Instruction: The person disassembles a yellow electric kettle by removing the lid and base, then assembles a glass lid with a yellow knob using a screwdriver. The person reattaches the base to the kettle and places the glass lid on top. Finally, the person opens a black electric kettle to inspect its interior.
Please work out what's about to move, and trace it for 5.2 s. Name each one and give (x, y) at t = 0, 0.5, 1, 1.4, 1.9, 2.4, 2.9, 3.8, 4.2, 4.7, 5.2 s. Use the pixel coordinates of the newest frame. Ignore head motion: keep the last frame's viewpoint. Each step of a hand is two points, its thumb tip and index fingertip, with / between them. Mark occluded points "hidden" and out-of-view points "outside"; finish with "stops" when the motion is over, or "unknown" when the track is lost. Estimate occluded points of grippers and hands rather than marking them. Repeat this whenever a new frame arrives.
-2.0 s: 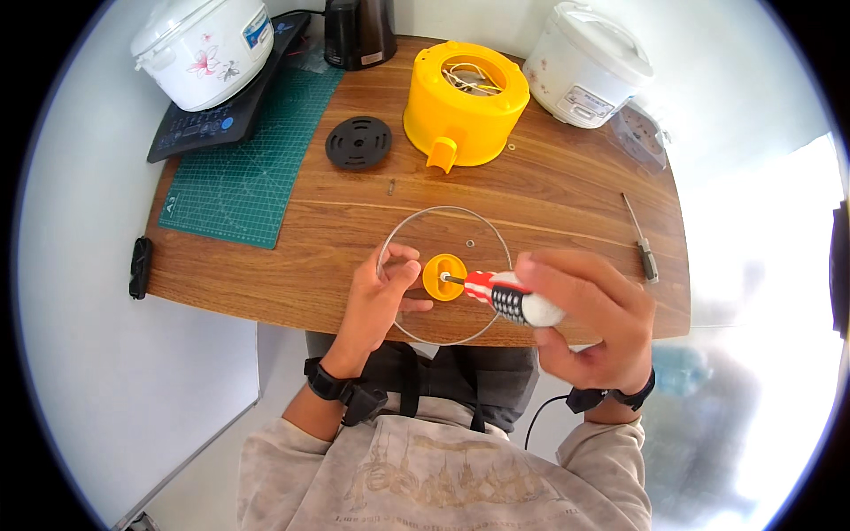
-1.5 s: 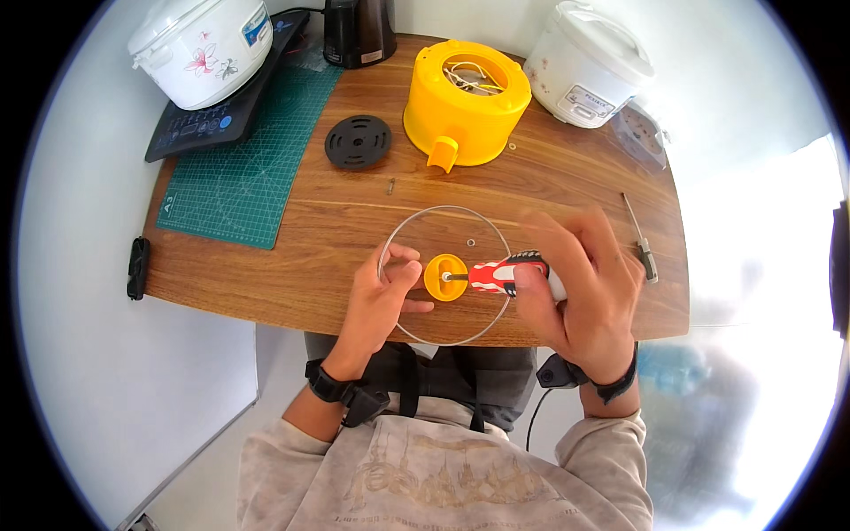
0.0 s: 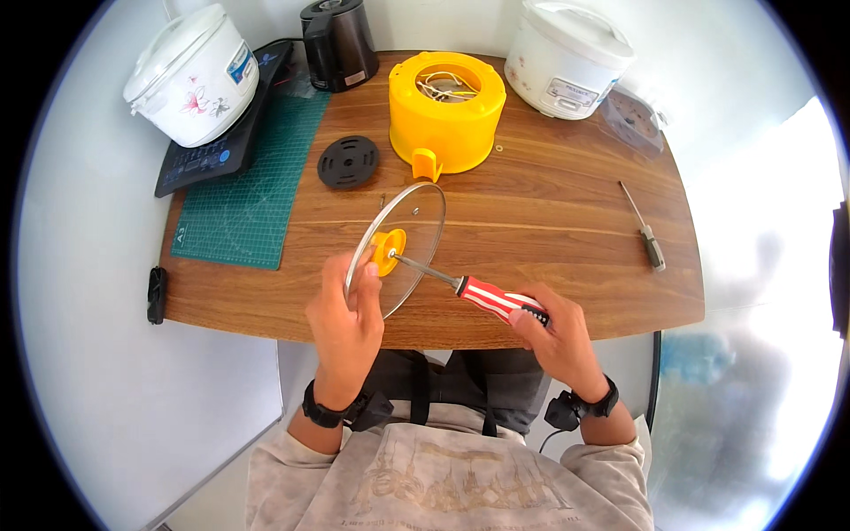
glass lid with yellow knob: (393, 252) (389, 251) (393, 255) (385, 253) (386, 255) (402, 267) (384, 256) (395, 261) (402, 259) (403, 259) (447, 241)
stars-and-stripes screwdriver: (478, 292) (469, 295) (459, 308) (463, 303) (460, 311) (468, 323) (478, 317) (475, 304) (477, 300) (478, 295) (517, 291)
left hand: (367, 267)/(360, 256) (368, 267)/(360, 254) (371, 271)/(365, 258) (360, 273)/(354, 263) (364, 280)/(354, 260) (378, 294)/(368, 274) (359, 273)/(351, 260) (371, 274)/(361, 244) (383, 281)/(388, 241) (379, 238)/(400, 233) (449, 201)/(448, 219)
right hand: (505, 325)/(514, 297) (488, 324)/(504, 296) (471, 335)/(479, 318) (476, 325)/(489, 307) (467, 337)/(479, 316) (475, 340)/(467, 342) (491, 336)/(476, 325) (503, 325)/(488, 298) (505, 319)/(488, 292) (508, 316)/(492, 292) (539, 312)/(536, 283)

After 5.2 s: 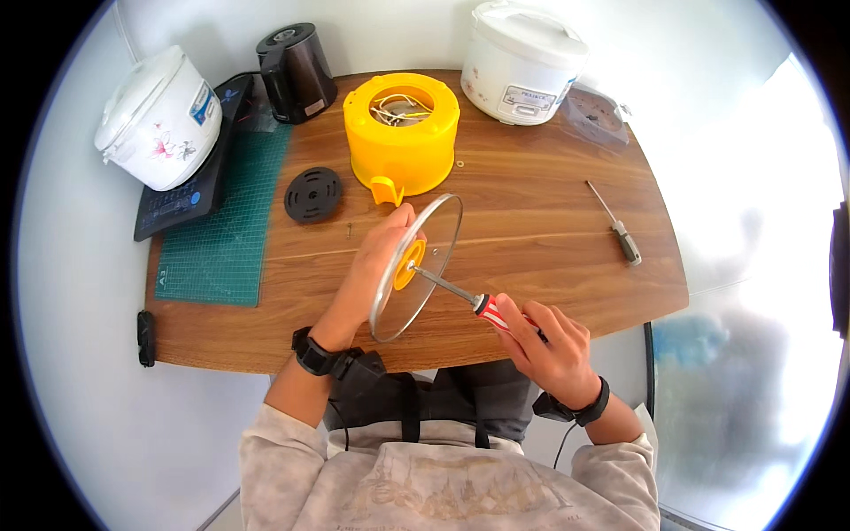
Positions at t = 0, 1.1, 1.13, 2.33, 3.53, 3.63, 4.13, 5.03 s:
glass lid with yellow knob: (413, 265) (397, 280) (397, 281) (382, 291) (366, 318) (342, 307) (234, 266) (240, 258)
stars-and-stripes screwdriver: (487, 307) (469, 313) (469, 315) (461, 324) (449, 345) (448, 345) (509, 269) (539, 243)
left hand: (411, 227)/(413, 244) (382, 248)/(383, 257) (381, 249)/(382, 258) (370, 260)/(377, 265) (350, 284)/(360, 292) (321, 272)/(337, 281) (227, 245)/(223, 248) (250, 242)/(233, 234)
right hand: (512, 324)/(504, 298) (487, 339)/(498, 315) (486, 338)/(496, 313) (483, 344)/(493, 322) (467, 360)/(466, 368) (469, 362)/(469, 360) (526, 285)/(531, 271) (549, 261)/(559, 245)

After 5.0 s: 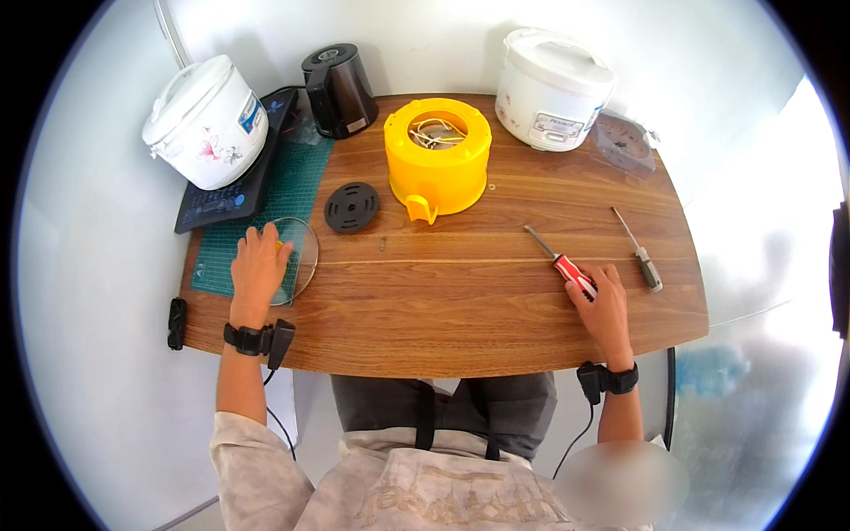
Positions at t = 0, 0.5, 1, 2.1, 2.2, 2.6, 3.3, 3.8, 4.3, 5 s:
black round base plate: (352, 207) (356, 209) (357, 201) (409, 287) (412, 295) (406, 308) (459, 218) (464, 225) (461, 228) (457, 232)
yellow electric kettle body: (437, 155) (437, 155) (437, 155) (437, 155) (436, 161) (441, 185) (457, 237) (454, 238) (452, 240) (448, 243)
left hand: (289, 246)/(274, 238) (363, 240)/(355, 191) (361, 217)/(360, 192) (395, 317)/(413, 290) (397, 325)/(417, 298) (388, 340)/(411, 310) (433, 255)/(459, 215) (457, 274)/(466, 225) (479, 268)/(471, 222) (471, 268)/(470, 222)
right hand: (572, 284)/(582, 268) (576, 284)/(590, 261) (458, 239)/(468, 214) (443, 239)/(446, 223) (441, 239)/(447, 226) (461, 264)/(464, 254) (482, 333)/(483, 317) (475, 335)/(478, 320) (479, 336)/(478, 321) (482, 337)/(479, 323)

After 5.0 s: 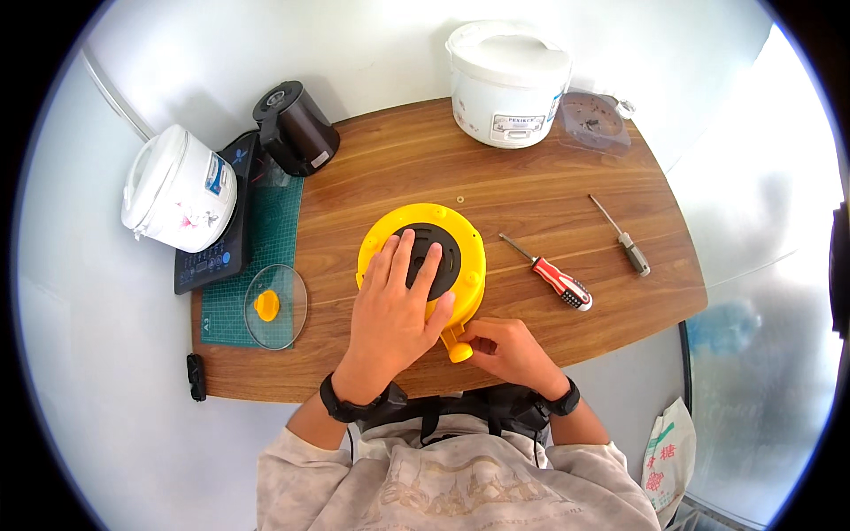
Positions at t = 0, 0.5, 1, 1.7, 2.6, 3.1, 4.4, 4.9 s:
black round base plate: (425, 260) (427, 259) (429, 259) (431, 257) (431, 257) (431, 257) (438, 305) (439, 328)
yellow electric kettle body: (421, 268) (425, 267) (428, 267) (434, 267) (434, 267) (434, 267) (441, 308) (441, 329)
small metal washer: (460, 199) (460, 199) (460, 199) (460, 199) (465, 177) (427, 264) (433, 309) (434, 329)
small metal screw: (363, 276) (363, 276) (363, 276) (363, 276) (365, 277) (362, 279) (370, 303) (368, 337)
left hand: (443, 295)/(435, 250) (425, 284)/(428, 251) (422, 282)/(423, 253) (350, 278)/(349, 268) (365, 280)/(364, 275) (359, 281)/(357, 276) (365, 306)/(367, 304) (365, 339)/(367, 333)
right hand: (468, 352)/(463, 339) (472, 350)/(466, 338) (469, 349)/(467, 338) (478, 194)/(471, 187) (466, 183)/(471, 181) (431, 256)/(437, 252) (460, 320)/(442, 305) (465, 339)/(444, 324)

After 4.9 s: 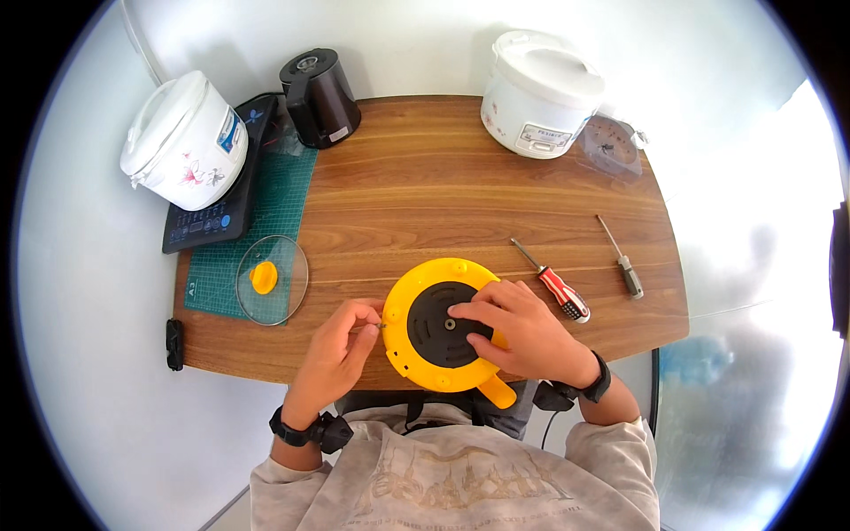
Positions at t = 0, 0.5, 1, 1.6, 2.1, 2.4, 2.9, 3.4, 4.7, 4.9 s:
small metal screw: (380, 325) (414, 322) hidden hidden hidden (450, 325) stops
grey-handled screwdriver: (623, 262) (623, 262) (623, 262) (623, 262) (623, 262) (623, 262) (623, 262) (623, 262) (620, 304) (556, 323)
left hand: (373, 326)/(375, 320) (402, 334)/(403, 317) (436, 341)/(449, 324) (437, 340)/(450, 325) (432, 346)/(450, 329) (426, 343)/(442, 328) (429, 341)/(442, 328) (437, 347)/(442, 329) (436, 341)/(444, 327) (434, 339)/(443, 326)
right hand: (476, 338)/(459, 321) (486, 335)/(471, 318) (485, 334)/(470, 312) (482, 335)/(469, 312) (480, 332)/(468, 313) (481, 329)/(470, 312) (481, 327)/(471, 313) (553, 298)/(552, 276) (667, 314)/(673, 283) (598, 337)/(607, 300)

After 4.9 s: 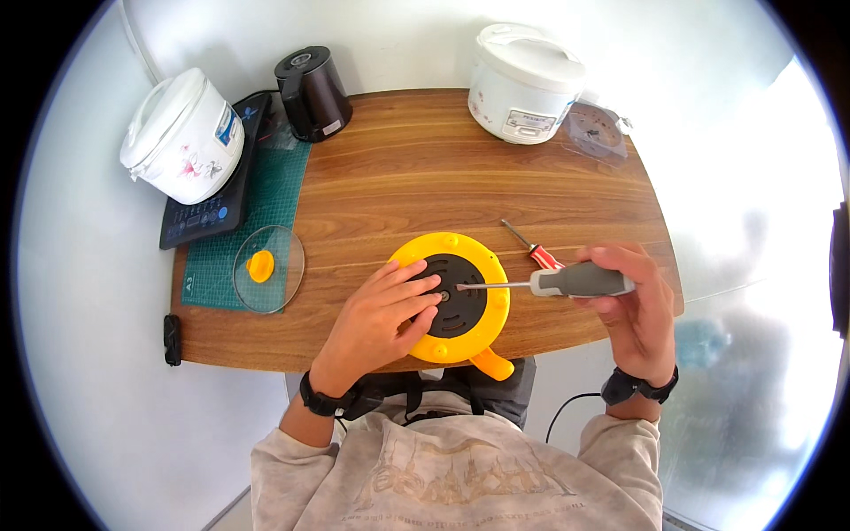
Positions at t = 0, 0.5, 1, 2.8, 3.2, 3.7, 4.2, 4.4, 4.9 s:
grey-handled screwdriver: (547, 283) (524, 275) (523, 274) (508, 255) (505, 244) (498, 261) (502, 253) (498, 259) (479, 274)
right hand: (590, 295)/(595, 255) (563, 278)/(560, 237) (563, 270)/(559, 232) (569, 250)/(540, 180) (541, 221)/(535, 164) (533, 243)/(528, 176) (538, 238)/(532, 172) (534, 241)/(529, 175) (508, 264)/(483, 203)

